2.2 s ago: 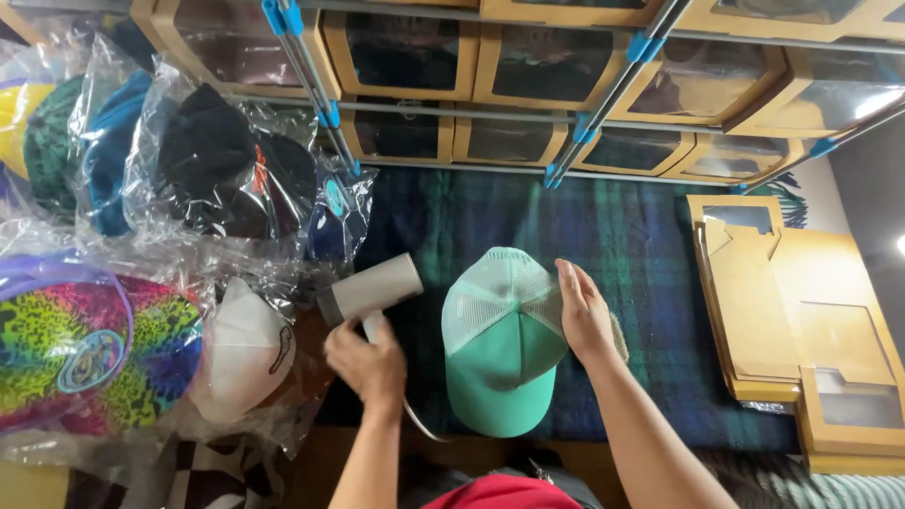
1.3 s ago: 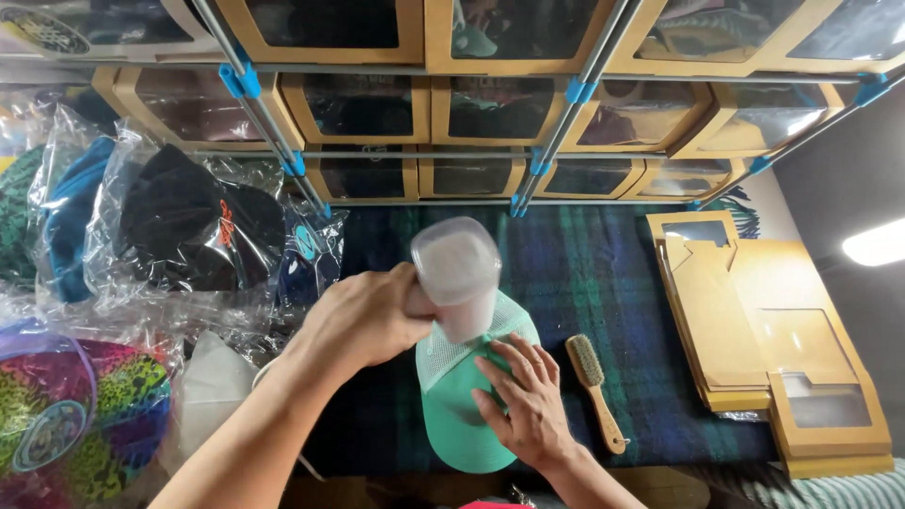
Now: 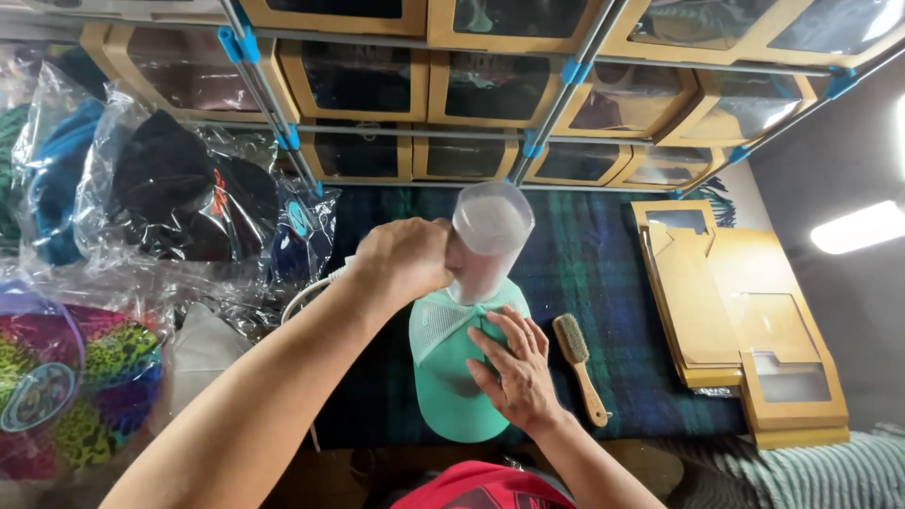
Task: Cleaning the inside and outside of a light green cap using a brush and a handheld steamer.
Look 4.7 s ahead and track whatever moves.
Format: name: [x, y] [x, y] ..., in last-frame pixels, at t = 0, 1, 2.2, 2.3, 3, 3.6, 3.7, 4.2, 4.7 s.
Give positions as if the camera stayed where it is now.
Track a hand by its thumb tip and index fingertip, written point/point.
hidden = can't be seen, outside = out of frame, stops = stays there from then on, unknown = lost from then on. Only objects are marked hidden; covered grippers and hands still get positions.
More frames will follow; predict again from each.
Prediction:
white handheld steamer: [485, 245] [489, 213] [466, 228] [443, 234] [359, 319] [359, 355] [355, 328] [429, 264] [487, 237]
left hand: [454, 276]/[442, 248] [470, 226]/[453, 216] [434, 247]/[430, 246] [414, 260]/[405, 255] [359, 356]/[356, 366] [370, 385]/[364, 404] [366, 356]/[362, 362] [403, 294]/[387, 296] [446, 253]/[439, 253]
right hand: [472, 363]/[471, 332] [470, 366]/[470, 334] [473, 360]/[471, 332] [485, 337]/[480, 322] [489, 287]/[490, 262] [489, 284]/[490, 260] [489, 285]/[491, 261] [491, 279]/[492, 262] [514, 274]/[504, 274]

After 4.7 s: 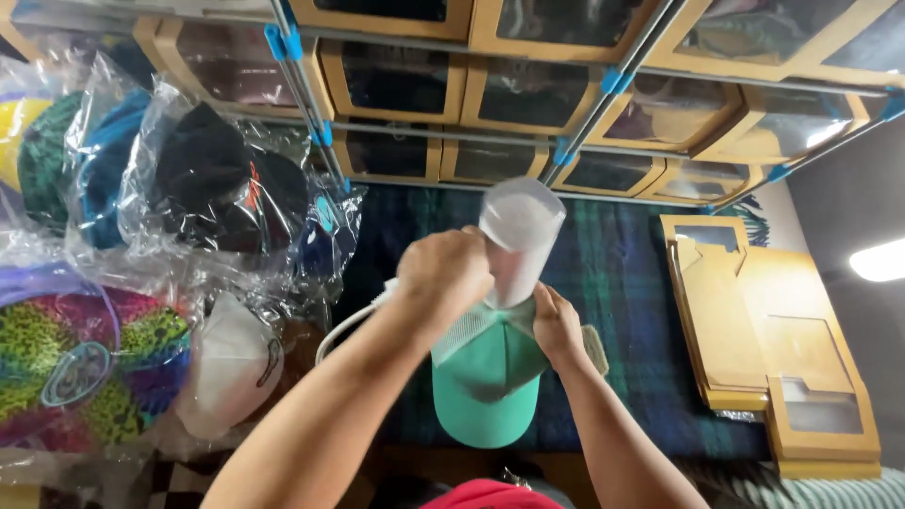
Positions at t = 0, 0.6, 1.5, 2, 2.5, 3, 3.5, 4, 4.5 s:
white handheld steamer: [516, 243] [442, 228] [385, 289] [474, 225] [472, 216] [416, 281] [482, 257] [373, 350] [377, 332]
left hand: [474, 257]/[466, 256] [431, 257]/[412, 259] [375, 321]/[371, 332] [447, 249]/[434, 246] [463, 233]/[438, 238] [407, 326]/[390, 309] [451, 291]/[437, 287] [383, 387]/[375, 391] [384, 365]/[374, 377]
right hand: [538, 281]/[527, 280] [540, 282]/[528, 279] [540, 278]/[526, 276] [513, 305]/[518, 277] [518, 307]/[523, 280] [519, 304]/[523, 275] stops

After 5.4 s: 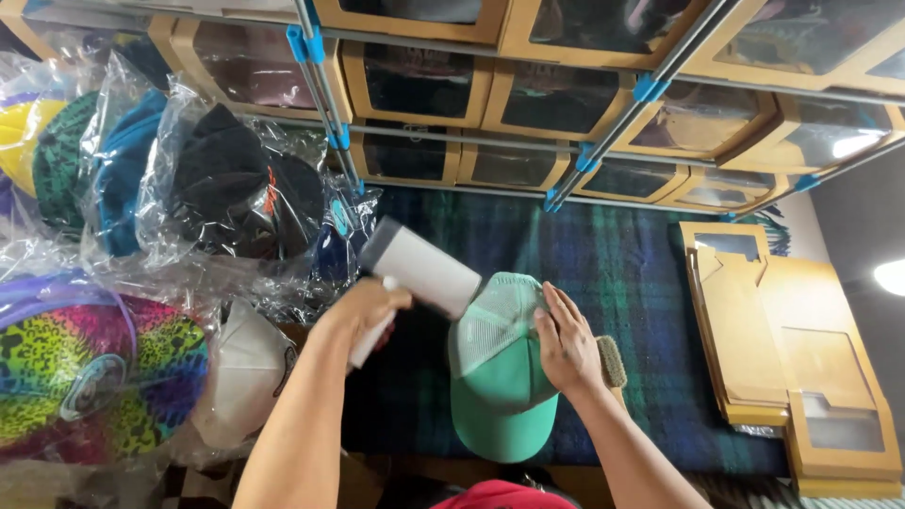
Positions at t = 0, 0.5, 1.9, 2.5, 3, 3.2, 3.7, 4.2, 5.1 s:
white handheld steamer: [420, 270] [424, 266] [449, 289] [639, 320] [595, 287] [614, 311] [600, 299] [551, 261] [643, 336]
light green mesh cap: [503, 366] [504, 364] [542, 370] [520, 364] [512, 369] [512, 368] [519, 368] [525, 374] [533, 367]
left hand: [398, 306]/[398, 312] [413, 297]/[401, 299] [469, 363]/[442, 332] [513, 313]/[498, 283] [491, 282]/[495, 278] [493, 280]/[497, 277] [532, 338]/[497, 300] [535, 340]/[499, 298] [526, 340]/[499, 299]
right hand: [541, 314]/[546, 286] [540, 313]/[546, 286] [527, 451]/[524, 387] [664, 380]/[658, 362] [626, 333]/[630, 291] [653, 367]/[631, 331] [630, 355]/[615, 329] [585, 288]/[586, 243] [666, 384]/[650, 367]

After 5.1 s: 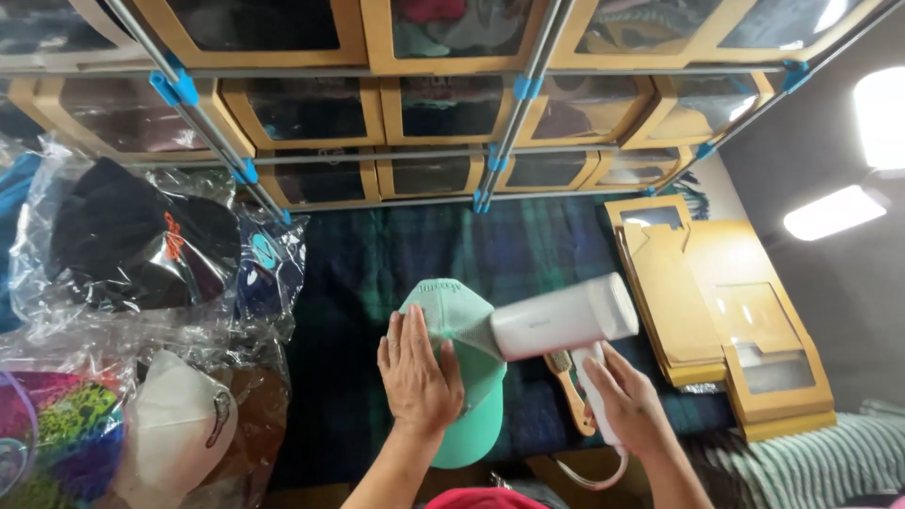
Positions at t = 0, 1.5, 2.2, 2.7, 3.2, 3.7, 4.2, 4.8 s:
white handheld steamer: [564, 320] [566, 337] [559, 350] [545, 278] [508, 245] [554, 336] [559, 359] [536, 287]
right hand: [588, 362]/[576, 348] [583, 366]/[563, 380] [577, 370]/[571, 392] [564, 315]/[564, 300] [534, 253]/[535, 268] [574, 354]/[568, 379] [576, 385]/[564, 407] [562, 297]/[549, 304]

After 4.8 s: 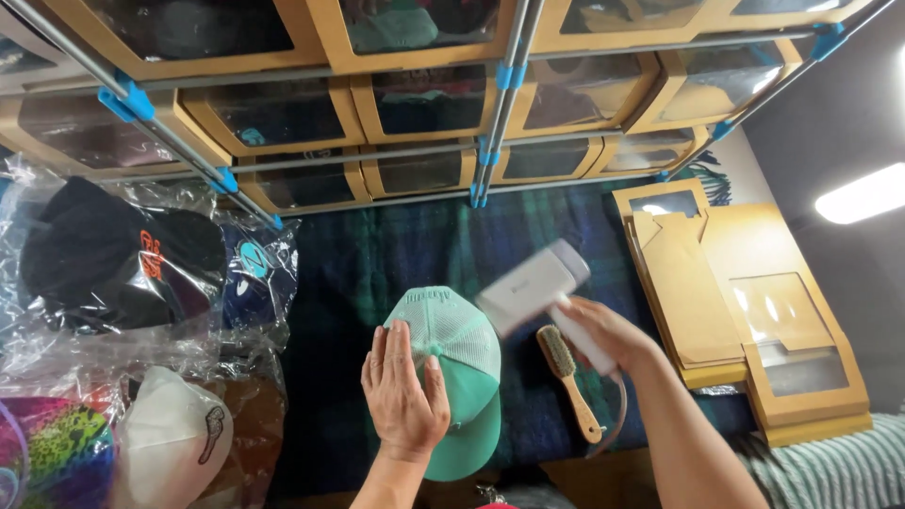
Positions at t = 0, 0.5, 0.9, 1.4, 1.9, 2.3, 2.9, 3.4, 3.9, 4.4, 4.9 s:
white handheld steamer: [534, 290] [553, 302] [450, 261] [555, 391] [558, 391] [542, 314] [528, 267] [522, 370] [527, 379] [495, 359] [524, 390]
light green mesh cap: [447, 380] [438, 383] [439, 387] [431, 390] [432, 389] [432, 394] [425, 339] stops
left hand: [433, 361]/[402, 325] [432, 357]/[405, 321] [411, 296]/[418, 286] [404, 297]/[416, 297] [396, 304]/[399, 299] [360, 345]/[377, 339] [350, 295]/[374, 295] [395, 396]/[400, 386] stops
right hand: [561, 302]/[549, 307] [581, 322]/[569, 336] [469, 304]/[489, 267] [578, 451]/[567, 436] [542, 437]/[552, 424] [519, 350]/[516, 335] [500, 304]/[494, 301] [516, 423]/[529, 387] [521, 433]/[529, 432] [490, 412]/[509, 416] [508, 411]/[512, 395]

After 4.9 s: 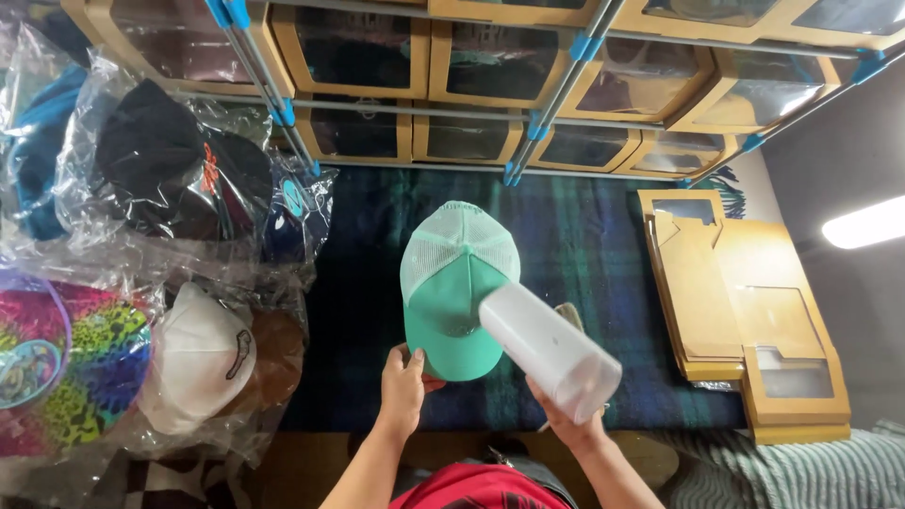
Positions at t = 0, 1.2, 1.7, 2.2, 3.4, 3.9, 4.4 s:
white handheld steamer: [549, 349] [483, 330] [397, 344] [481, 275] [389, 361] [414, 377] [421, 378]
left hand: [416, 349]/[419, 346] [496, 414]/[497, 416] [413, 386]/[371, 344] [466, 318]/[431, 300] [422, 378]/[421, 380] [446, 384]/[444, 389] [454, 380]/[456, 387]
right hand: [532, 365]/[536, 354] [495, 403]/[508, 353] [486, 253]/[484, 224] [487, 236]/[471, 206] [489, 227]/[479, 206] stops

